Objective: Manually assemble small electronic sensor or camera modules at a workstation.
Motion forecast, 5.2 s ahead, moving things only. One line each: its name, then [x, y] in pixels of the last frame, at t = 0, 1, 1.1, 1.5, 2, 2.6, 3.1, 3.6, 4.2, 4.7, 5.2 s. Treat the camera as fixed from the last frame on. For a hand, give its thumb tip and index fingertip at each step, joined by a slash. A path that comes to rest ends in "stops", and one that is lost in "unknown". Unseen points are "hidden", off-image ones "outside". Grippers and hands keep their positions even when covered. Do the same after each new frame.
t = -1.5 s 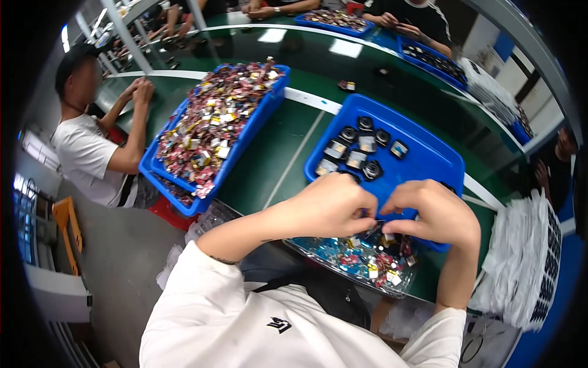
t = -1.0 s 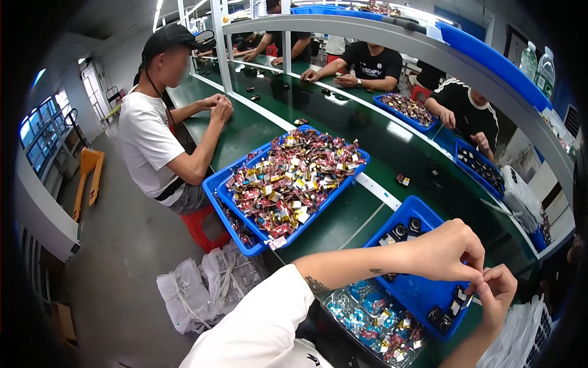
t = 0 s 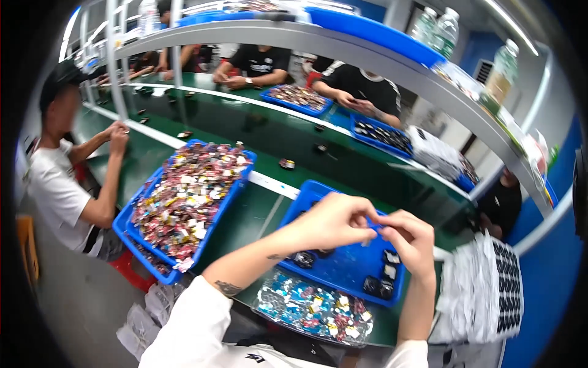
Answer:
red circuit board with wired battery: [372, 227] [355, 208] [349, 197] [352, 197] [358, 208] [337, 203] [339, 205] [352, 209] [376, 214] [365, 189] [327, 179]
black square camera housing: [324, 251] [324, 251] [324, 251] [324, 251] [341, 236] [367, 210] [368, 212] [377, 213] [387, 212] [374, 188] [331, 182]
left hand: [369, 234]/[370, 224] [379, 220]/[375, 220] [374, 209]/[370, 209] [372, 208]/[369, 207] [377, 216]/[374, 217] [360, 208]/[356, 209] [360, 209]/[359, 210] [368, 213]/[366, 212] [372, 217]/[372, 213] [362, 186]/[359, 182] [328, 179]/[322, 175]
right hand: [380, 231]/[378, 219] [383, 225]/[381, 223] [360, 244]/[361, 239] [339, 257]/[337, 242] [347, 247]/[349, 243] [366, 214]/[363, 199] [367, 216]/[365, 204] [377, 211]/[377, 205] [383, 212]/[388, 206] [401, 206]/[401, 199] [354, 281]/[355, 275]

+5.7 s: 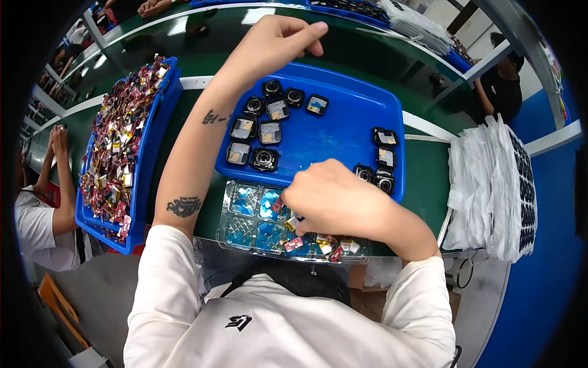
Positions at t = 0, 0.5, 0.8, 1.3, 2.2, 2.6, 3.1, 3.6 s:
red circuit board with wired battery: [293, 244] [302, 132] [347, 70] [338, 72] [343, 74] [326, 77] [318, 67] [312, 60]
left hand: [325, 29]/[310, 50] [329, 58]/[321, 59] [334, 80]/[331, 53] [327, 75]/[323, 67] [330, 74]/[321, 66] [322, 83]/[310, 77] [342, 81]/[336, 82] [341, 74]/[334, 79]
right hand: [307, 225]/[306, 208] [323, 134]/[342, 119] [361, 79]/[365, 70] [342, 86]/[346, 72] [348, 79]/[343, 80] [347, 85]/[346, 77] [352, 81]/[354, 74] [357, 74]/[350, 79]

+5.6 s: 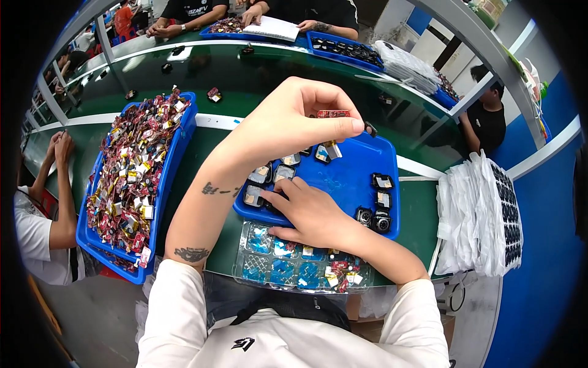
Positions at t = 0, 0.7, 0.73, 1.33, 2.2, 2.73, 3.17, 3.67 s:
red circuit board with wired battery: [334, 115] [312, 104] [312, 105] [319, 129] [333, 128] [355, 130] [351, 126] [268, 80]
black square camera housing: hidden [313, 180] [323, 170] [354, 133] [362, 133] [373, 127] [363, 127] [274, 80]
left hand: [363, 129]/[355, 130] [352, 117]/[347, 119] [349, 116]/[345, 118] [344, 129]/[343, 127] [352, 132]/[352, 124] [363, 137]/[358, 134] [355, 132]/[347, 123] [272, 78]/[263, 84]
right hand: [276, 229]/[267, 193] [306, 192]/[298, 180] [315, 177]/[308, 162] [358, 134]/[363, 118] [370, 130]/[374, 124] [376, 128]/[381, 119] [370, 133]/[376, 121] [381, 133]/[381, 122]

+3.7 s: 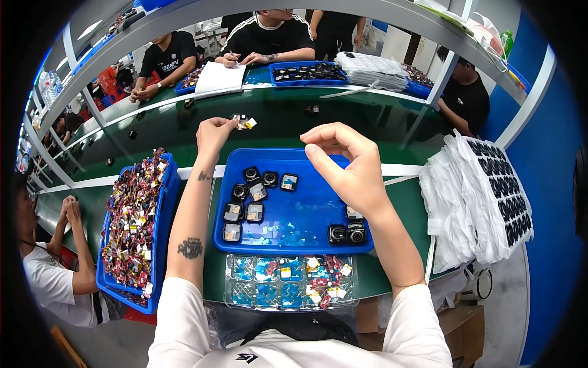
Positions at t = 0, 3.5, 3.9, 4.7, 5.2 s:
red circuit board with wired battery: [239, 121] [181, 168] stops
black square camera housing: [242, 121] [182, 169] stops
right hand: [310, 151]/[308, 140] outside [322, 334]/[323, 330] [360, 349]/[363, 335] [355, 323]/[349, 320]

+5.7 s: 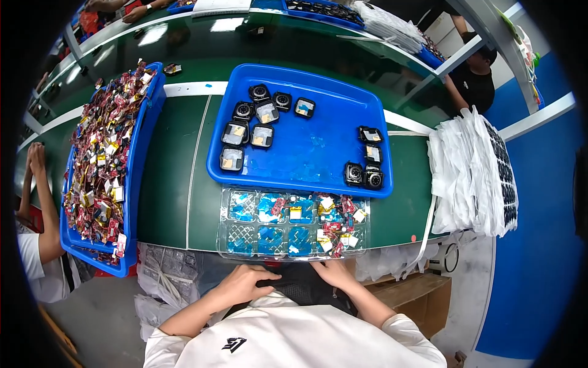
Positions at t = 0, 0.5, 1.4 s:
red circuit board with wired battery: [278, 205] [278, 205] [350, 85]
left hand: [275, 291]/[281, 277] [278, 241]/[270, 236] [338, 67]/[338, 63]
right hand: [312, 259]/[312, 255] [323, 292]/[316, 281] [372, 73]/[365, 73]

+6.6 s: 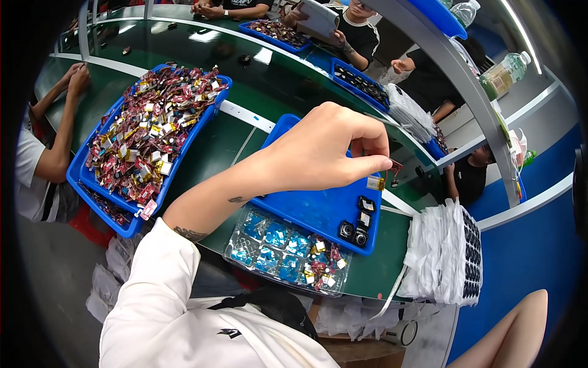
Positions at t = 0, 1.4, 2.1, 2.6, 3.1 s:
red circuit board with wired battery: [394, 167] [393, 165] [392, 161] [388, 151] [381, 140]
left hand: [384, 167]/[378, 160] [384, 163]/[377, 157] [382, 160]/[374, 155] [379, 149]/[372, 145] [374, 142]/[368, 137]

